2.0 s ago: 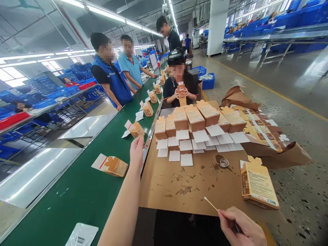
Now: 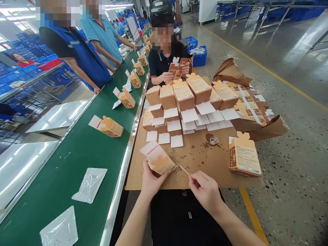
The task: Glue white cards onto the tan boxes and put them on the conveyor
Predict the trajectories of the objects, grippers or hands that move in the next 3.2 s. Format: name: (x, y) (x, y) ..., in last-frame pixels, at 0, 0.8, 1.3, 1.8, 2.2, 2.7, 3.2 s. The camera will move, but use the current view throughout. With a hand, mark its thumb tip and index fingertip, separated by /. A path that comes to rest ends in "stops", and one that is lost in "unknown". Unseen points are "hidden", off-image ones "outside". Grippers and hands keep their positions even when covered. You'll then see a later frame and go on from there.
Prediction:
cotton swab: (186, 171) (191, 180) (208, 181) (213, 156) (216, 140) (211, 148) (178, 175)
tan box with white flap: (160, 161) (97, 155) (96, 137) stops
tan box with white flap: (149, 120) (149, 120) (149, 120) (136, 128) (146, 153) (157, 154) (158, 157)
left hand: (168, 169)/(154, 161) (119, 156)/(100, 157) (130, 130)/(125, 129) (138, 131)/(138, 134) (151, 159)/(147, 151) (163, 159)/(157, 155) (166, 165)/(156, 157)
right hand: (193, 175)/(190, 186) (196, 188)/(198, 194) (214, 190)/(217, 197) unknown

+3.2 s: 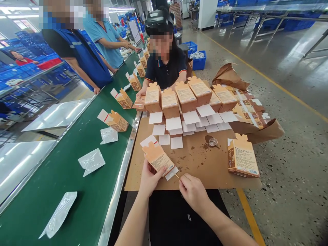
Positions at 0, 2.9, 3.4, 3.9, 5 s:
cotton swab: (177, 176) hidden hidden (208, 181) (219, 157)
tan box with white flap: (158, 158) hidden (116, 123) stops
tan box with white flap: hidden (150, 127) (147, 127) (137, 157) (124, 157)

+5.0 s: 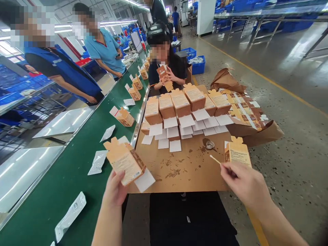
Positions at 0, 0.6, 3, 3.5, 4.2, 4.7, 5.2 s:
cotton swab: (216, 160) (213, 146) (195, 185) (200, 184) (180, 174) (195, 184) (188, 187)
tan box with white flap: (125, 161) (154, 160) (115, 136) stops
tan box with white flap: hidden hidden (142, 123) (127, 154) (158, 160) (165, 166) (99, 180)
left hand: (128, 167)/(127, 159) (159, 165)/(155, 161) (135, 124)/(133, 127) (138, 152)/(135, 149) (167, 166)/(158, 161) (173, 173)/(161, 163) (116, 180)/(97, 182)
right hand: (222, 165)/(223, 175) (217, 150)/(219, 159) (201, 192)/(201, 199) (206, 190)/(207, 199) (186, 176)/(186, 187) (202, 189)/(201, 200) (195, 191)/(197, 203)

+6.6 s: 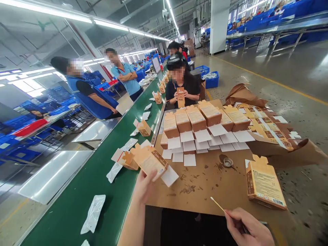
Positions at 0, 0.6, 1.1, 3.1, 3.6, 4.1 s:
cotton swab: (218, 204) (192, 195) (216, 200) (230, 160) (223, 171) (194, 192)
tan box with white flap: (150, 160) (175, 172) (181, 179) (133, 157) stops
tan box with white flap: hidden hidden (157, 137) (147, 162) (173, 170) (175, 172)
left hand: (155, 165)/(151, 159) (183, 181)/(173, 172) (187, 189)/(173, 180) (149, 168)/(147, 163) (178, 174)/(167, 170) (182, 180)/(168, 174)
right hand: (223, 212)/(224, 221) (198, 198)/(200, 212) (223, 207)/(223, 219) (237, 161)/(241, 170) (229, 177)/(226, 184) (202, 196)/(199, 207)

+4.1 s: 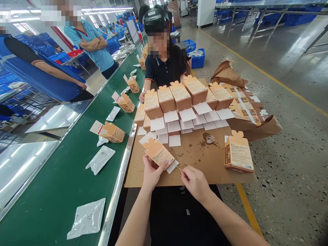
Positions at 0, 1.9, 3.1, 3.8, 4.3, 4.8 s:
cotton swab: (179, 169) (201, 176) (197, 176) (188, 176) (196, 176) (205, 176)
tan box with white flap: (159, 154) (121, 100) stops
tan box with white flap: (140, 114) hidden (167, 162) (88, 171) (109, 128) (109, 128)
tan box with white flap: hidden hidden (138, 115) (138, 115) (138, 115) (126, 149)
right hand: (186, 172)/(183, 181) (203, 186)/(207, 190) (203, 180)/(202, 191) (195, 182)/(198, 190) unknown

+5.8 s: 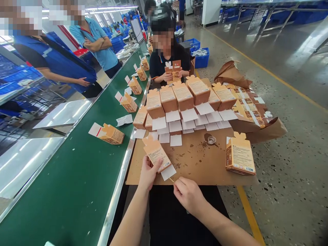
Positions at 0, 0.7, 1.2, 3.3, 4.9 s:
cotton swab: (172, 180) (191, 179) (190, 179) (193, 175) (220, 147)
tan box with white flap: (156, 154) (154, 166) (100, 166) (104, 135) (104, 135)
left hand: (161, 158)/(154, 155) (163, 171)/(145, 166) (118, 161)/(92, 170) unknown
right hand: (178, 181)/(178, 193) (199, 184)/(197, 195) (197, 183)/(198, 193) (200, 181)/(202, 192) (232, 153)/(229, 160)

